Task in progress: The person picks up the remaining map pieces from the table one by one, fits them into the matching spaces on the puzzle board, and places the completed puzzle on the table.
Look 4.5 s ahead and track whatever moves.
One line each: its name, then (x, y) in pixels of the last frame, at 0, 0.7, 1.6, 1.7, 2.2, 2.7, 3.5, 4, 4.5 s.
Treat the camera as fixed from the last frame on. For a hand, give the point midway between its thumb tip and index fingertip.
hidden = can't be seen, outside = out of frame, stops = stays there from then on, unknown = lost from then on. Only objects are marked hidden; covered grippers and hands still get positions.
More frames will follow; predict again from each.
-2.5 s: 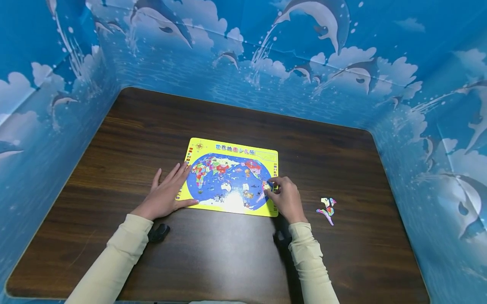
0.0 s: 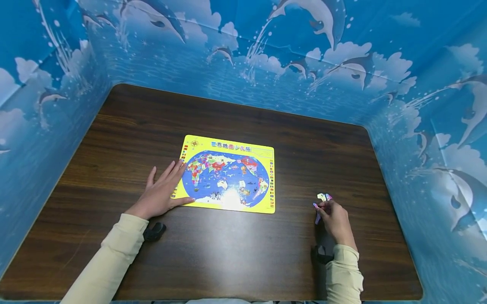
long thin purple map piece: (317, 213) (313, 211) (299, 204) (295, 201) (265, 188) (261, 187) (260, 188) (260, 191) (260, 192)
right hand: (315, 209) (311, 213) (296, 203) (292, 199) (263, 186) (258, 186) (257, 187) stops

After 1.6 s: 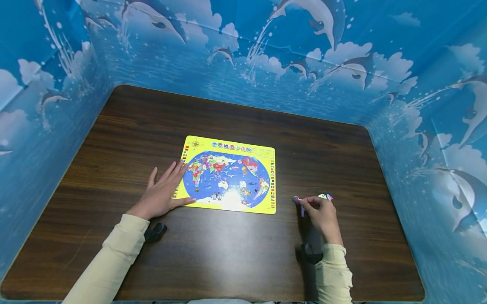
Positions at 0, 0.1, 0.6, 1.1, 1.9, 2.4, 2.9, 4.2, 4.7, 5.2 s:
long thin purple map piece: (300, 204) (296, 201) (265, 189) (262, 187) (261, 188) stops
right hand: (297, 204) (293, 200) (264, 187) (259, 187) (257, 188) (257, 190) (256, 191) (257, 193) (279, 190) (318, 197)

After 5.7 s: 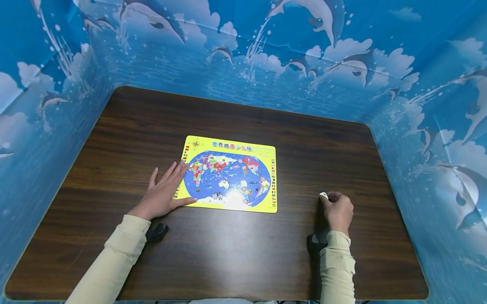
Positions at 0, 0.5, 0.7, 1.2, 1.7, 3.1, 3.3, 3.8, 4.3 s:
white Australia map piece: (323, 195) (324, 196) (319, 195) (288, 178) (242, 176) (222, 184) stops
right hand: (320, 196) (320, 197) (316, 193) (286, 178) (237, 177) (217, 184) (218, 184) (215, 186) (236, 184)

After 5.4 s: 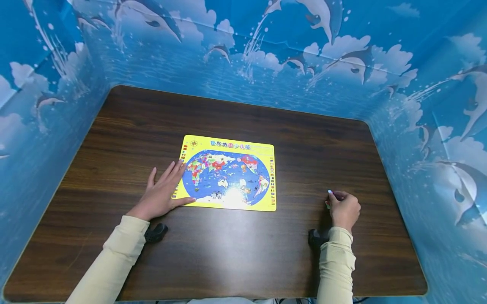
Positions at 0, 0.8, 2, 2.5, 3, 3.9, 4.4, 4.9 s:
small white and purple map piece: (331, 193) (328, 186) (193, 176) (187, 176) (188, 180) hidden hidden hidden
right hand: (327, 193) (323, 185) (191, 177) (184, 179) (184, 182) (189, 181) (238, 174) (311, 190)

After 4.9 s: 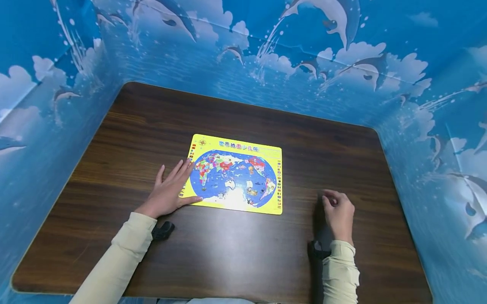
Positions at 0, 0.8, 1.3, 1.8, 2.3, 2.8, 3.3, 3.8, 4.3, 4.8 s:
small orange and green map piece: (334, 212) (335, 210) (335, 210) (330, 207) (301, 187) (273, 176) (233, 171) (203, 173) stops
right hand: (318, 194) (329, 208) (331, 207) (323, 205) (297, 187) (268, 175) (229, 170) (201, 172) (197, 174) (194, 175)

